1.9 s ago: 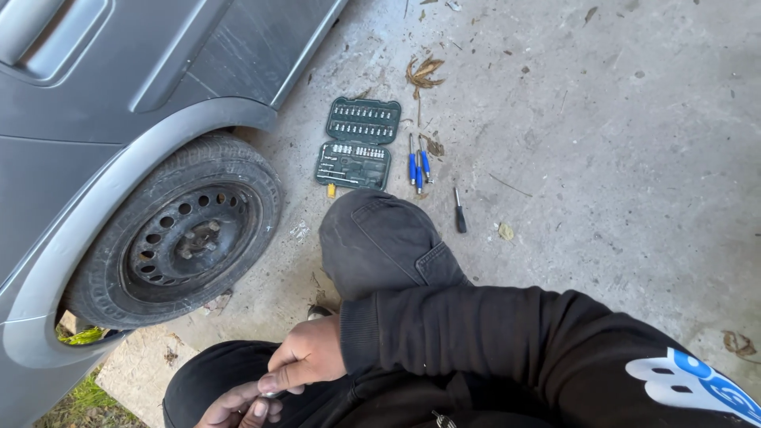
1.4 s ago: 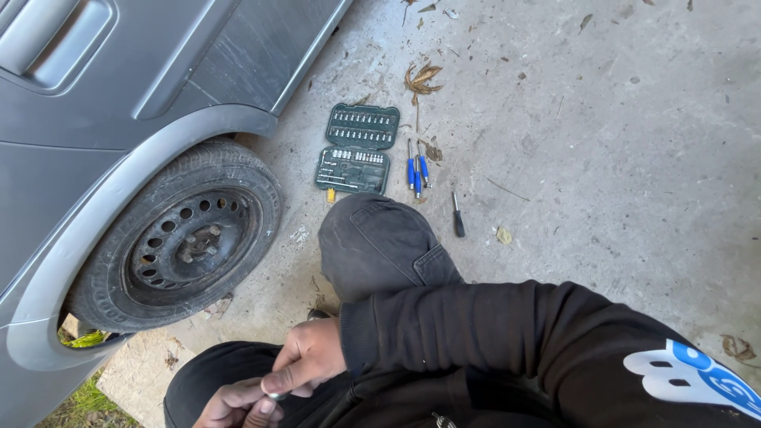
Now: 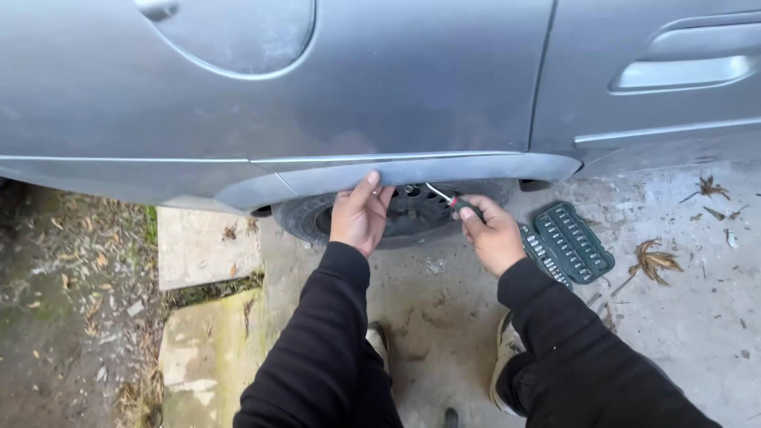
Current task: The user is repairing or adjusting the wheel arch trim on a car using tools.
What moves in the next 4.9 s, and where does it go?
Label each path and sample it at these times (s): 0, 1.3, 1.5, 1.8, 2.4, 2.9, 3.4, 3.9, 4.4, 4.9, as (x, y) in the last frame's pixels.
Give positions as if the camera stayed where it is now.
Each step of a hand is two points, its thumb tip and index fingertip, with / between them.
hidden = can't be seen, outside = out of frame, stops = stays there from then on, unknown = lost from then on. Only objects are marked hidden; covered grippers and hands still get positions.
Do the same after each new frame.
small ratchet wrench with green and red handle: (454, 202) (456, 190) (457, 189) (459, 187) (457, 188) (453, 188) (444, 191) (452, 190) (438, 205) hidden
left hand: (368, 168)/(369, 159) (384, 175)/(381, 157) (385, 175)/(379, 155) (385, 174)/(378, 156) (385, 174)/(379, 156) (385, 175)/(380, 160) (384, 174)/(375, 156) (379, 170)/(388, 156) (378, 172)/(377, 155) (374, 169)/(374, 155)
right hand: (463, 207)/(458, 197) (452, 186)/(446, 179) (450, 184)/(445, 183) (449, 182)/(443, 182) (448, 184)/(442, 182) (444, 186)/(437, 182) (441, 192)/(433, 184) (442, 191)/(437, 188) (425, 202)/(427, 207) (447, 183)/(452, 183)

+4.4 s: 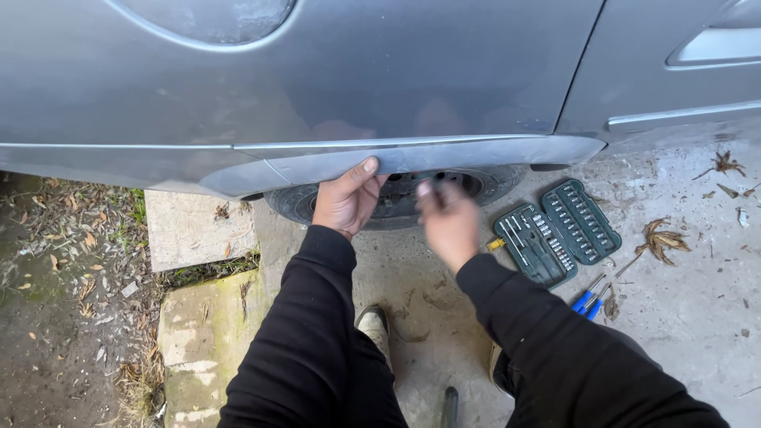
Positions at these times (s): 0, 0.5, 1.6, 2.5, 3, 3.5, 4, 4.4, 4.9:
small ratchet wrench with green and red handle: (435, 193) hidden (410, 192) (405, 190) (436, 192) (390, 198) (341, 193) (329, 208) (393, 218)
left hand: (371, 160)/(369, 140) (367, 157)/(366, 140) (371, 159)/(373, 142) (366, 159)/(371, 147) (373, 164)/(376, 141) (392, 192)/(394, 194) (351, 201)/(348, 191) (327, 214)/(329, 201) (390, 208)/(399, 223)
right hand: (421, 190)/(423, 194) (445, 170)/(451, 170) (409, 195)/(401, 203) (401, 203)/(394, 200) (428, 200)/(427, 213) (390, 205)/(374, 195) (417, 177)/(405, 160) (385, 181)/(393, 171) (403, 206)/(385, 214)

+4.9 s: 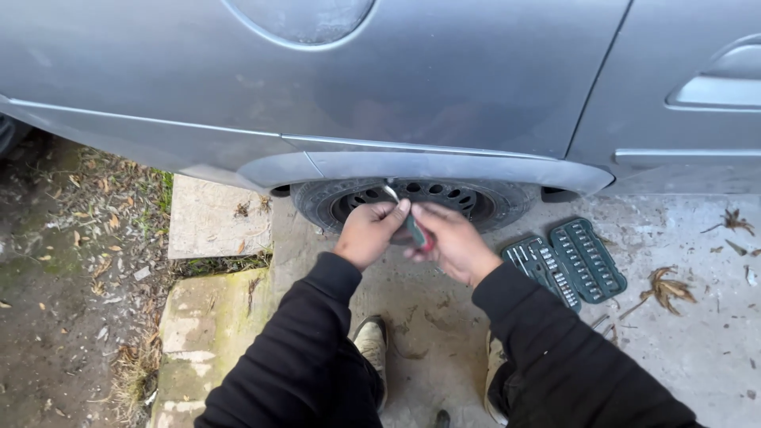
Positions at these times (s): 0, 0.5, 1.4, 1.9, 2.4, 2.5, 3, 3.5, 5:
small ratchet wrench with green and red handle: (409, 219) (421, 225) (385, 223) (385, 230) (418, 243) (415, 244) (399, 210) (397, 201) (309, 184)
left hand: (408, 208)/(413, 225) (393, 210)/(399, 217) (390, 201)/(382, 193) (388, 210)/(385, 209) (395, 207)/(402, 199) (400, 213)/(403, 213) (389, 194)/(391, 212) (381, 223)/(381, 214) (322, 175)/(322, 175)
right hand: (419, 208)/(402, 214) (418, 239)/(418, 226) (398, 227)/(383, 227) (393, 219)/(386, 208) (417, 215)/(406, 230) (414, 215)/(403, 234) (390, 221)/(390, 203) (415, 190)/(405, 182) (429, 165)/(419, 165)

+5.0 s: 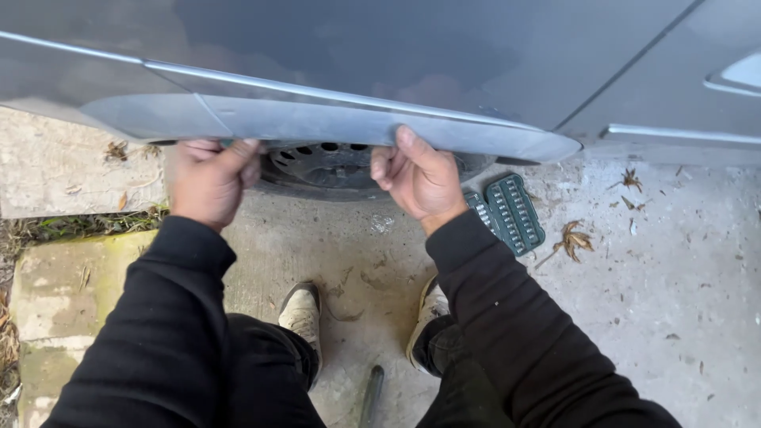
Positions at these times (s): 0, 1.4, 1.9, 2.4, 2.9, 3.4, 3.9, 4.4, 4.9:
left hand: (249, 132)/(249, 132) (270, 130)/(270, 127) (279, 132)/(278, 119) (276, 127)/(278, 127) (275, 121)/(269, 107) (247, 114)/(257, 92) (252, 195)/(247, 165) (207, 161)/(231, 141) (201, 160)/(219, 136)
right hand: (405, 131)/(390, 130) (403, 131)/(395, 120) (400, 138)/(391, 126) (408, 138)/(395, 127) (406, 141)/(407, 133) (421, 153)/(413, 146) (404, 160)/(387, 157) (395, 158)/(377, 150) (392, 159)/(376, 150)

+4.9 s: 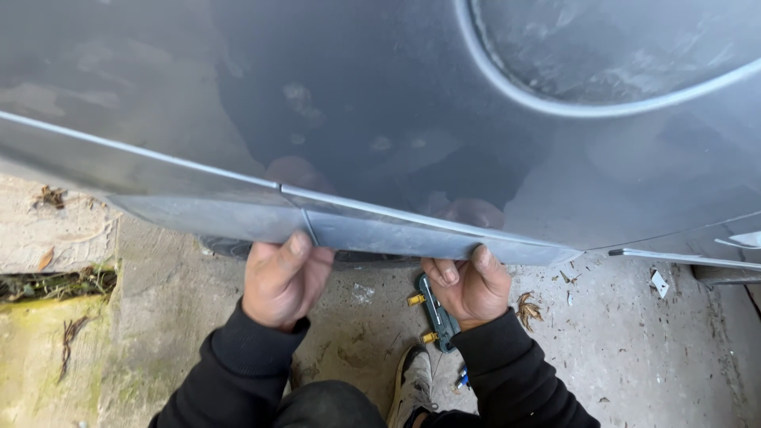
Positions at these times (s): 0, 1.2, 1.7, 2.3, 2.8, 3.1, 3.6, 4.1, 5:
left hand: (300, 238)/(315, 207) (237, 261)/(307, 191) (282, 260)/(317, 198) (318, 244)/(321, 213) (256, 248)/(292, 204) (305, 244)/(300, 209) (315, 244)/(310, 227) (317, 253)/(318, 211) (312, 235)/(311, 230)
right hand: (488, 250)/(465, 236) (483, 250)/(463, 230) (485, 247)/(463, 233) (485, 252)/(465, 230) (485, 252)/(462, 232) (484, 252)/(462, 232) (493, 249)/(456, 234) (503, 249)/(467, 228) (524, 247)/(470, 224)

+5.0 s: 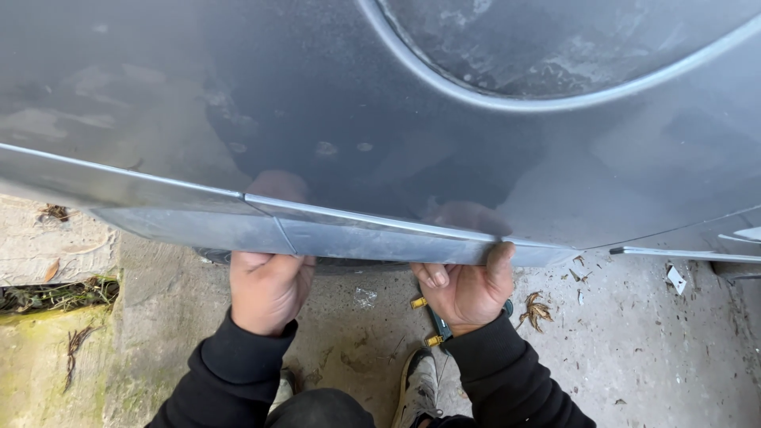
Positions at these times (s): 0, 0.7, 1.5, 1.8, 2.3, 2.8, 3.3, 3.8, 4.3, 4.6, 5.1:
small ratchet wrench with green and red handle: hidden hidden hidden (347, 269) (356, 270) (364, 271) (360, 269) (355, 267) (350, 265) (354, 267) (360, 268)
left hand: (301, 242)/(298, 237) (296, 257)/(316, 219) (321, 268)/(315, 242) (339, 285)/(335, 266) (324, 265)/(315, 265) (370, 282)/(357, 262) (311, 247)/(310, 239) (308, 234)/(304, 223) (349, 279)/(336, 282) (333, 271)/(319, 276) (361, 280)/(352, 269)
right hand: (516, 247)/(459, 225) (513, 245)/(454, 224) (514, 247)/(455, 228) (509, 247)/(451, 230) (511, 248)/(447, 234) (502, 247)/(447, 233) (503, 249)/(451, 228) (500, 252)/(446, 237) (491, 256)/(453, 235) (497, 261)/(456, 236) (491, 258)/(448, 239)

